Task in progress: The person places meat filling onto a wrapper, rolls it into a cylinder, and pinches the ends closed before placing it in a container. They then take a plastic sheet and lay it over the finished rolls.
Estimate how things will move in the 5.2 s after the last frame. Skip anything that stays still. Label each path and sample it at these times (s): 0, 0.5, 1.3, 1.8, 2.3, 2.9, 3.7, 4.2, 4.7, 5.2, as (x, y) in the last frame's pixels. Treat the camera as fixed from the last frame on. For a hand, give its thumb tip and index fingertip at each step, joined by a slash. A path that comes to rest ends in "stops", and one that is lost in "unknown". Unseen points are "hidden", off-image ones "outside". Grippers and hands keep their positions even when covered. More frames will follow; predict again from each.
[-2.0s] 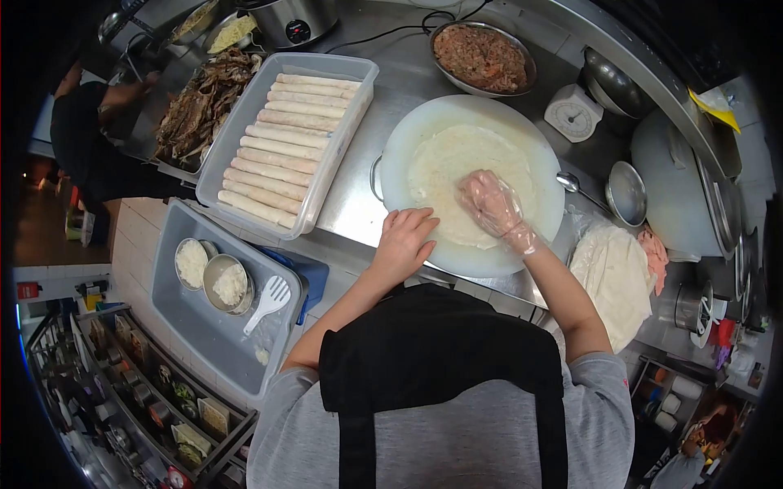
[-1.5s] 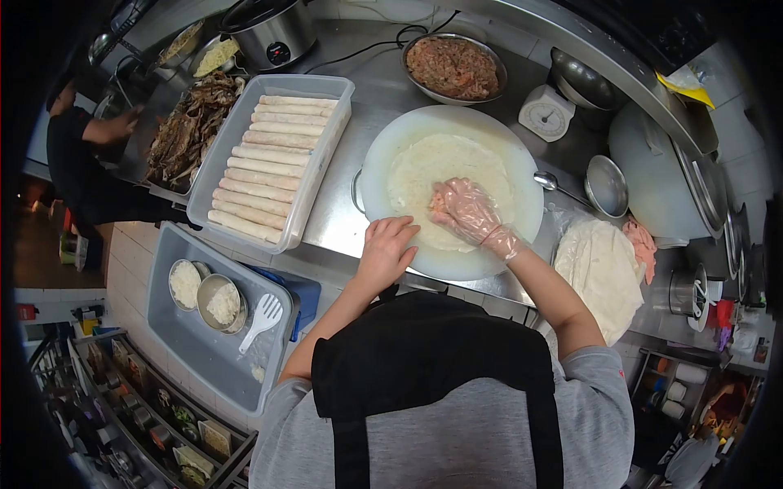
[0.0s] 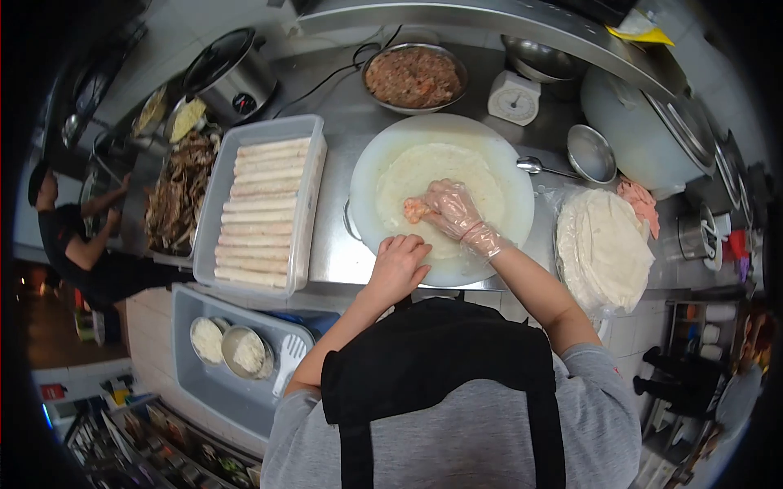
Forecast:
left hand: (425, 265)/(428, 247) (509, 83)/(500, 59) (521, 69)/(509, 52) (476, 99)/(470, 81) (457, 199)/(459, 183) (512, 109)/(514, 86) stops
right hand: (425, 224)/(423, 194) (552, 121)/(550, 116) (548, 145)/(546, 137) (527, 163)/(527, 152) (473, 193)/(473, 177) (527, 220)/(532, 201) unknown

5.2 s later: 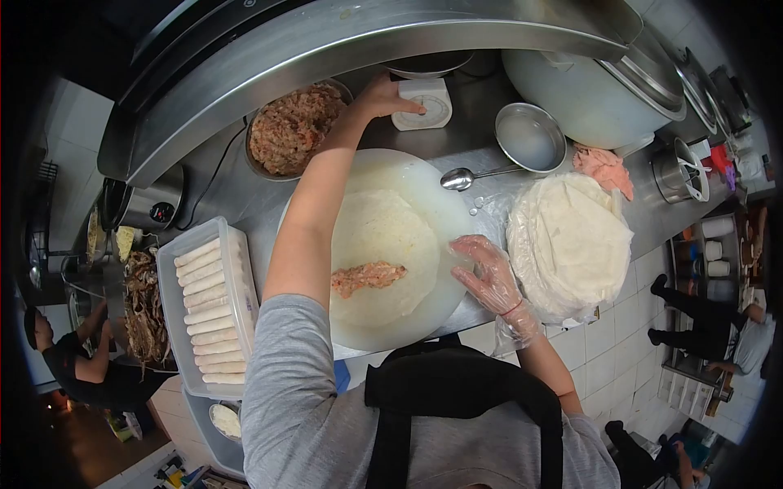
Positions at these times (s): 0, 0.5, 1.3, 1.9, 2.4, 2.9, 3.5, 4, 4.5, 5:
portion of minced meat filling: (367, 276) (367, 276) (351, 277) (342, 285) (344, 280) (339, 290) (341, 279) (351, 275) stops
left hand: (422, 114)/(421, 86) (332, 225)/(326, 201) (375, 343)/(376, 327) (357, 344)/(353, 325) (357, 345)/(353, 326) (347, 343)/(342, 324) (328, 308)/(302, 280) (340, 306)/(285, 262) stops
right hand: (455, 273)/(455, 247) (413, 278)/(408, 254) (353, 295)/(334, 261) (356, 303)/(323, 280) (333, 289)/(336, 272) (335, 302)/(310, 275) (348, 284)/(344, 269) (325, 284)/(327, 274) (374, 291)/(362, 258) (352, 289)/(350, 273)

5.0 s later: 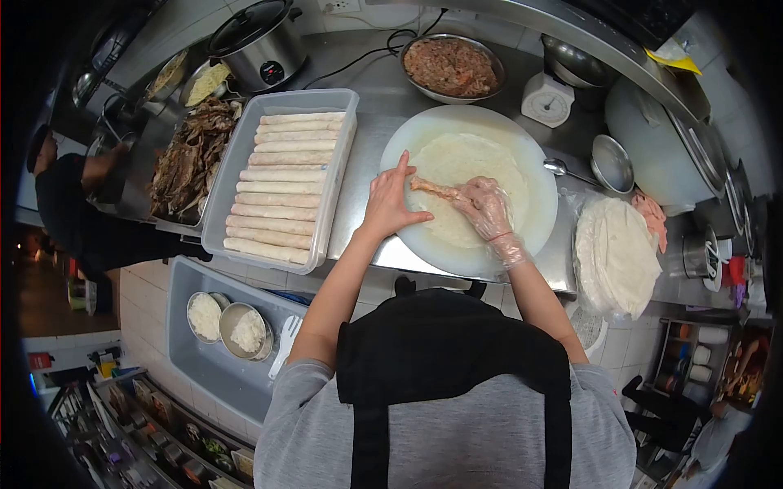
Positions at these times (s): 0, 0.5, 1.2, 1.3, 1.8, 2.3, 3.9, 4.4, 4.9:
right hand: (453, 204)/(456, 190) (450, 202)/(451, 185) (461, 208)/(466, 184) (463, 215)/(468, 191) (465, 205)/(465, 186) (465, 208)/(469, 191) (484, 211)/(484, 192) (485, 214)/(488, 194) (500, 213)/(504, 192)

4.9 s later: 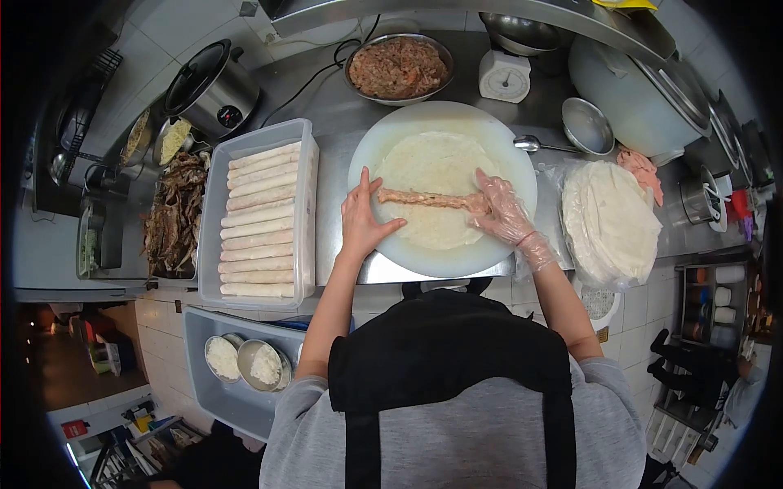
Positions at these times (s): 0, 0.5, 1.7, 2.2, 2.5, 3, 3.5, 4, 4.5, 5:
thin round spring roll wrapper: (438, 189) (438, 189) (438, 189) (438, 189) (438, 189) (439, 189) (440, 169) (438, 174) (439, 176) (437, 188)
left hand: (402, 224)/(363, 166) (402, 224)/(362, 167) (484, 282)/(487, 250) (480, 287)/(483, 257) (477, 287)/(487, 259) (430, 245)/(429, 237) (429, 191)/(433, 172) (426, 196)/(427, 174) (413, 194)/(410, 176) (425, 214)/(418, 197)
right hand: (475, 206)/(474, 184) (471, 210)/(468, 192) (444, 209)/(441, 187) (400, 202)/(401, 190) (384, 202)/(385, 188) (486, 221)/(493, 189) (470, 164)/(473, 158) (443, 191)/(443, 176) (474, 195)/(477, 180) (450, 202)/(450, 187)

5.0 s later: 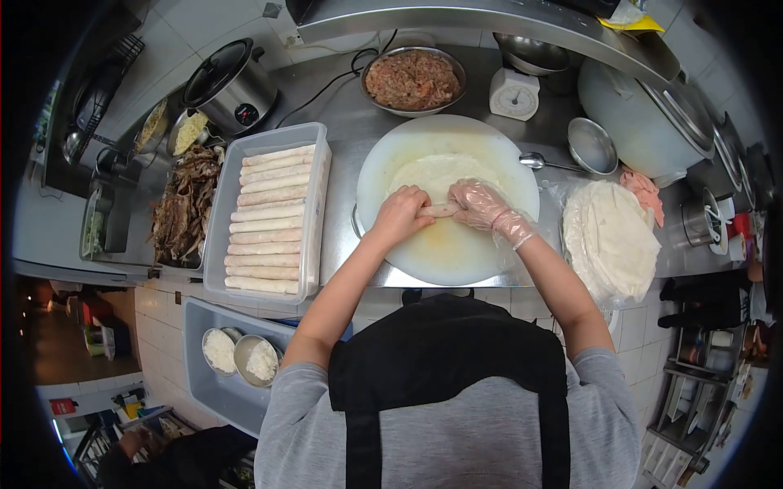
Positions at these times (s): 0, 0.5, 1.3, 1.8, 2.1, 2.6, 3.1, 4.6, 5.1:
left hand: (430, 223)/(424, 206) (452, 221)/(449, 204) (480, 219)/(474, 203) (408, 228)/(401, 215) (420, 228)/(412, 216) (430, 231)/(421, 217) (441, 230)/(433, 216) (440, 235)/(448, 208) (439, 215)/(449, 191)
right hand: (455, 213)/(455, 199) (466, 196)/(469, 195) (493, 182)/(487, 186) (484, 186)/(485, 189) (484, 187)/(488, 190) (482, 191)/(484, 192) (489, 217)/(484, 200) (485, 209)/(483, 202) (475, 191)/(469, 187)

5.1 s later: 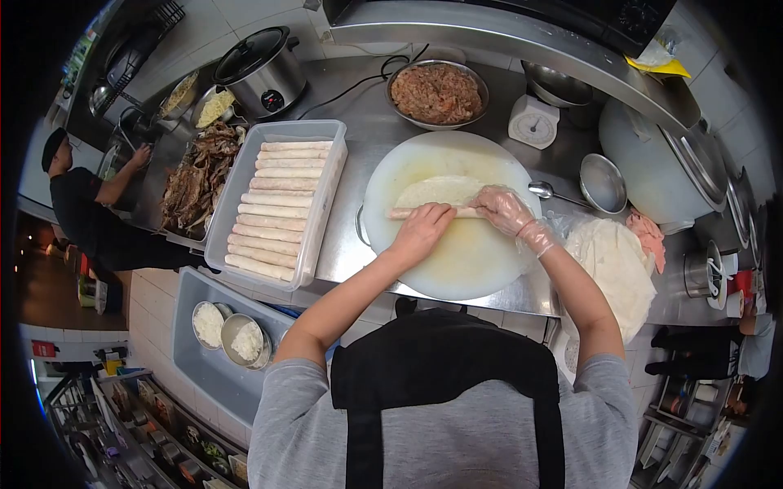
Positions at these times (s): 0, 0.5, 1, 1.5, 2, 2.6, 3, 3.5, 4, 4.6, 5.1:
thin round spring roll wrapper: (451, 209) (449, 215) (450, 223) (449, 223) (446, 222) (449, 223) (450, 223) (448, 223) (447, 223) (444, 225) (440, 221)
left hand: (441, 229)/(454, 208) (434, 228)/(451, 211) (461, 263)/(462, 221) (456, 265)/(451, 224) stops
right hand: (479, 211)/(474, 206) (475, 222)/(473, 216) (589, 180)/(596, 173) (529, 191)/(546, 191) (479, 218)/(486, 195) (588, 180)/(600, 176) (529, 174)/(547, 172) (430, 201)/(447, 183) (591, 178)/(603, 171) (423, 208)/(441, 197) (410, 210)/(422, 190)

